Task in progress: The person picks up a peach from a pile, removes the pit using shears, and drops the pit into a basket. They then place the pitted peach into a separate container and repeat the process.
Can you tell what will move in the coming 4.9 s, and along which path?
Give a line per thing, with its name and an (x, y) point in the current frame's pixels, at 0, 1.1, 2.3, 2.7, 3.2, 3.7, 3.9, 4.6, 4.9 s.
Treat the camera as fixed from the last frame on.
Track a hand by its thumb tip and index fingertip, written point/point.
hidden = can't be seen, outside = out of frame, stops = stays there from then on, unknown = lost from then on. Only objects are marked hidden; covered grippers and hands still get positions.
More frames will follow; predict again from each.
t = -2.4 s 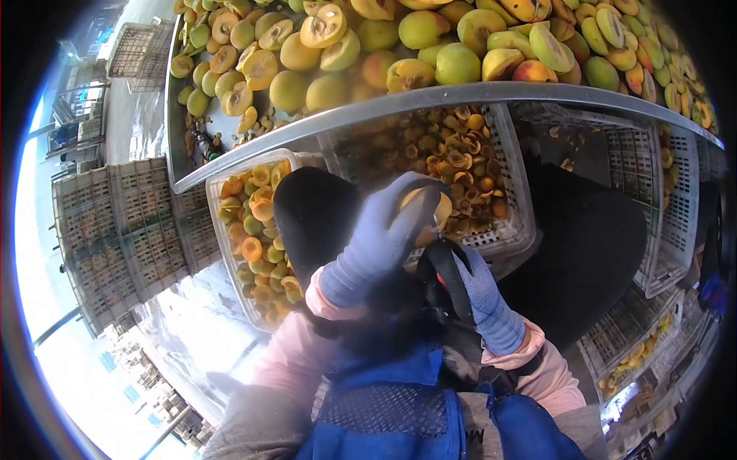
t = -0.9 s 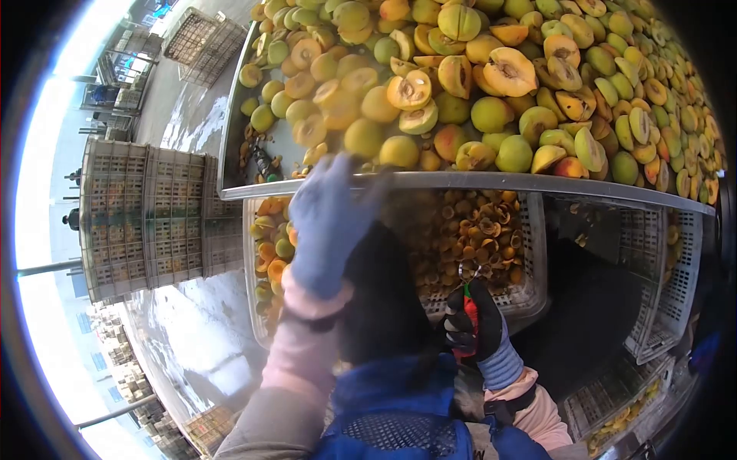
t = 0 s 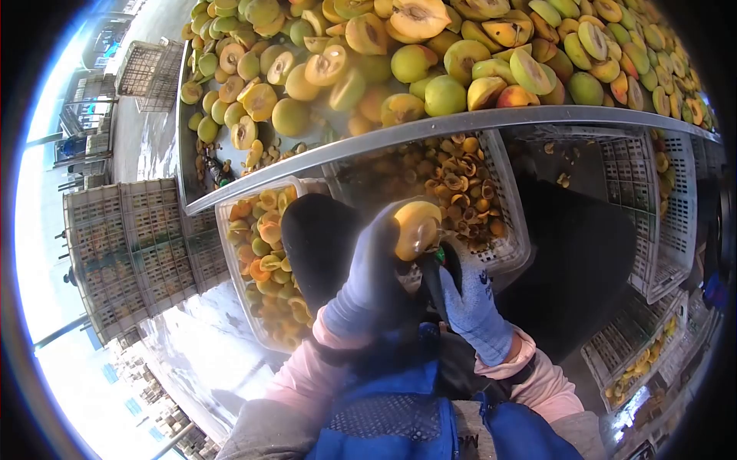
red-and-green-handled pitting shears: (438, 260) (446, 269) (445, 281) (455, 263) (459, 249) (435, 245) (432, 256) (452, 255) (450, 258)
yellow-green peach half: (416, 229) (435, 232) (436, 238) (297, 245) hidden hidden hidden hidden hidden
yellow-green peach half: (291, 117) (291, 117) (291, 117) (291, 117) (293, 101) (414, 210) (416, 222) (439, 220) (439, 222)
left hand: (392, 221)/(417, 204) (440, 219)/(445, 212) (430, 241)/(424, 211) (287, 239)/(291, 221) (304, 112)/(276, 99) (415, 219)/(406, 176) (419, 223)/(402, 191) (427, 210)/(428, 187) (441, 216)/(441, 190)
right hand: (435, 270)/(441, 239) (438, 286)/(438, 265) (452, 258)/(447, 289) (462, 243)/(448, 266) (466, 232)/(440, 232) (424, 267)/(431, 243) (426, 274)/(431, 254) (441, 278)/(452, 253) (442, 280)/(446, 255)

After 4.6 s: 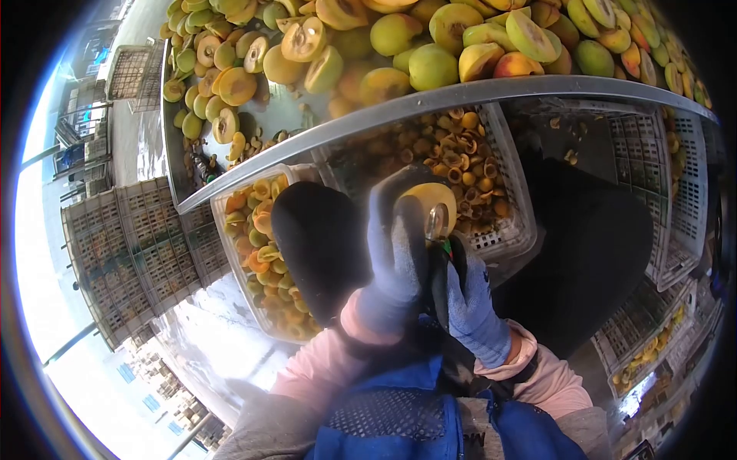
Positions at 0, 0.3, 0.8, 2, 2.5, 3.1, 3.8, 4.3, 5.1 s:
red-and-green-handled pitting shears: (446, 250) (445, 251) (436, 271) (436, 272) (423, 277) (456, 274) (452, 276) (457, 258) (528, 246)
yellow-green peach half: (428, 210) (428, 213) (424, 224) (432, 222) (408, 231) (424, 233) hidden hidden hidden
large orange-yellow peach half: outside outside outside outside outside outside outside outside (442, 230)
left hand: (412, 202)/(414, 173) (430, 208)/(430, 176) (416, 212)/(424, 191) (424, 204)/(436, 195) (400, 217)/(414, 201) (385, 213)/(410, 209) (261, 181)/(246, 160) outside (417, 228)/(403, 174)
right hand: (435, 273)/(444, 249) (437, 274)/(440, 249) (434, 266)/(420, 262) (442, 252)/(420, 282) (427, 254)/(416, 289) (464, 249)/(448, 285) (454, 242)/(436, 274) (456, 236)/(434, 245) (516, 255)/(502, 219)

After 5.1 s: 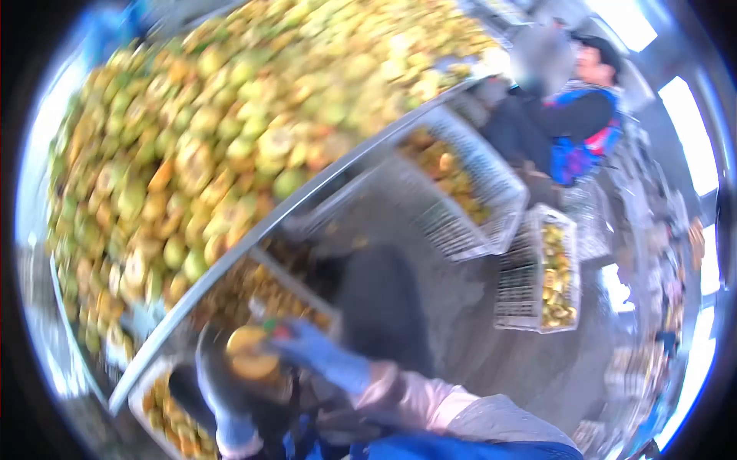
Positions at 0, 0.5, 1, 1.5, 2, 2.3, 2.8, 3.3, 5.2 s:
red-and-green-handled pitting shears: (278, 330) (272, 336) (263, 364) (267, 364) (270, 368) (271, 365) (271, 370) (266, 371) (228, 429)
large orange-yellow peach half: (252, 352) (253, 357) (243, 349) (249, 349) (249, 357) (242, 350) (252, 349) (262, 348) (210, 415)
left hand: (219, 352)/(209, 330) (227, 355)/(241, 345) (242, 349)/(229, 346) (237, 349)/(236, 343) (236, 349)/(241, 343) (229, 345)/(231, 340) (240, 347)/(243, 339) (235, 347)/(252, 343) (203, 420)/(202, 410)
right hand: (263, 338)/(260, 326) (257, 346)/(258, 334) (261, 372)/(261, 360) (265, 374)/(264, 366) (271, 380)/(268, 379) (273, 379)/(261, 363) (263, 367)/(267, 382) (264, 360)/(269, 379) (226, 431)/(217, 424)

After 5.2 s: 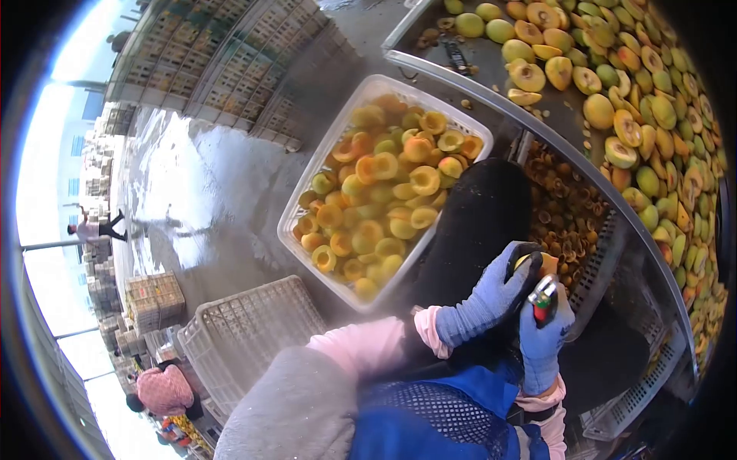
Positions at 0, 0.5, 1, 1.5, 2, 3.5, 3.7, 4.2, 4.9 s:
red-and-green-handled pitting shears: (541, 305) (584, 309) (570, 305) (576, 307) (559, 303) (563, 303) (564, 306) (559, 306) (553, 299)
large orange-yellow peach half: (538, 267) (302, 216) hidden hidden hidden hidden hidden hidden hidden
left hand: (536, 262)/(538, 251) (312, 223)/(297, 212) (327, 215)/(306, 203) (387, 178)/(384, 145) (355, 278)/(352, 269) (373, 237)/(351, 217) (389, 236)/(364, 215) (438, 203)/(430, 181) (430, 185)/(424, 183)
right hand: (529, 297)/(539, 285) (573, 301)/(574, 295) (557, 302)/(561, 294) (565, 301)/(567, 294) (551, 295)/(551, 292) (554, 300)/(554, 298) (554, 303)/(554, 302) (552, 298)/(555, 298) (547, 301)/(551, 297)

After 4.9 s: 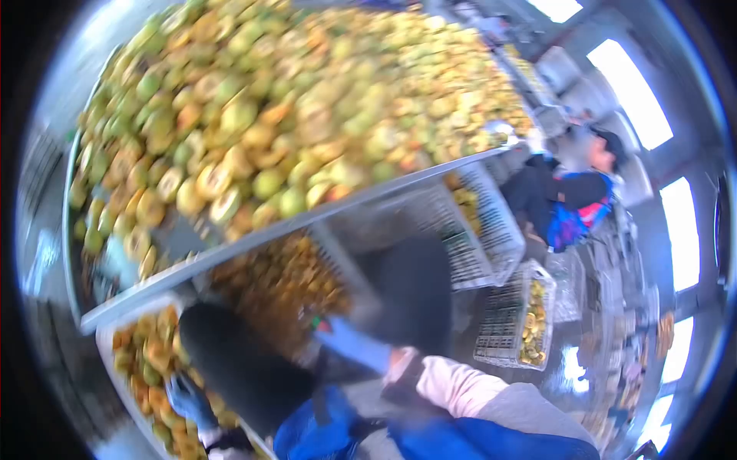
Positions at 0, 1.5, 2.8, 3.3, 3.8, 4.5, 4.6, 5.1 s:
red-and-green-handled pitting shears: (319, 324) (312, 328) (327, 324) (314, 329) (314, 329) (306, 323) stops
left hand: (182, 375)/(180, 376) (255, 454)/(233, 447) (208, 448)/(198, 459) (160, 401)/(144, 394) (200, 401)/(172, 401) (177, 352)/(153, 355) (174, 354)/(153, 356) (163, 319)/(143, 318)
right hand: (316, 332)/(318, 323) (303, 331)/(309, 334) (319, 328)/(322, 326) (305, 332)/(311, 329) (305, 331)/(313, 333) (295, 326)/(301, 328) stops

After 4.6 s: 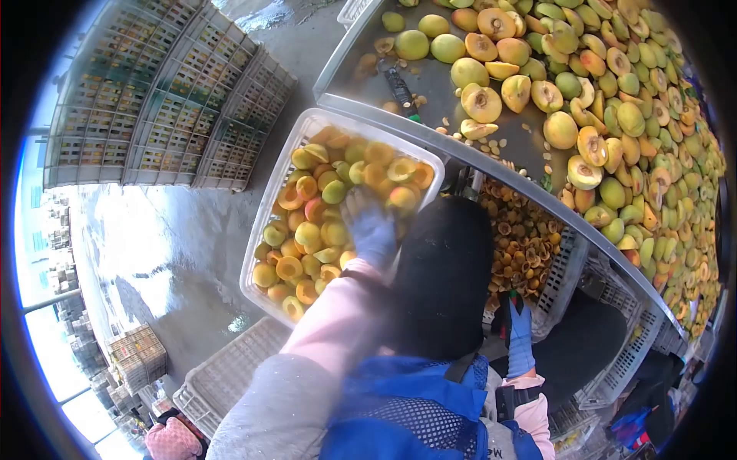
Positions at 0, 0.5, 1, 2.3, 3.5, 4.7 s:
red-and-green-handled pitting shears: (512, 300) (514, 301) (512, 295) (510, 298) (549, 336) (567, 329)
yellow peach half with pit: (591, 146) (591, 146) (591, 146) (591, 146) (591, 146) (560, 298)
left hand: (390, 207)/(365, 187) (410, 170)/(388, 149) (411, 165)/(391, 147) (374, 204)/(357, 171) (347, 212)/(327, 195) (578, 295)/(570, 286)
right hand: (508, 296)/(506, 298) (507, 296)/(504, 300) (509, 288)/(503, 295) (510, 288)/(504, 296) (551, 330)/(540, 325) (564, 337)/(566, 327)

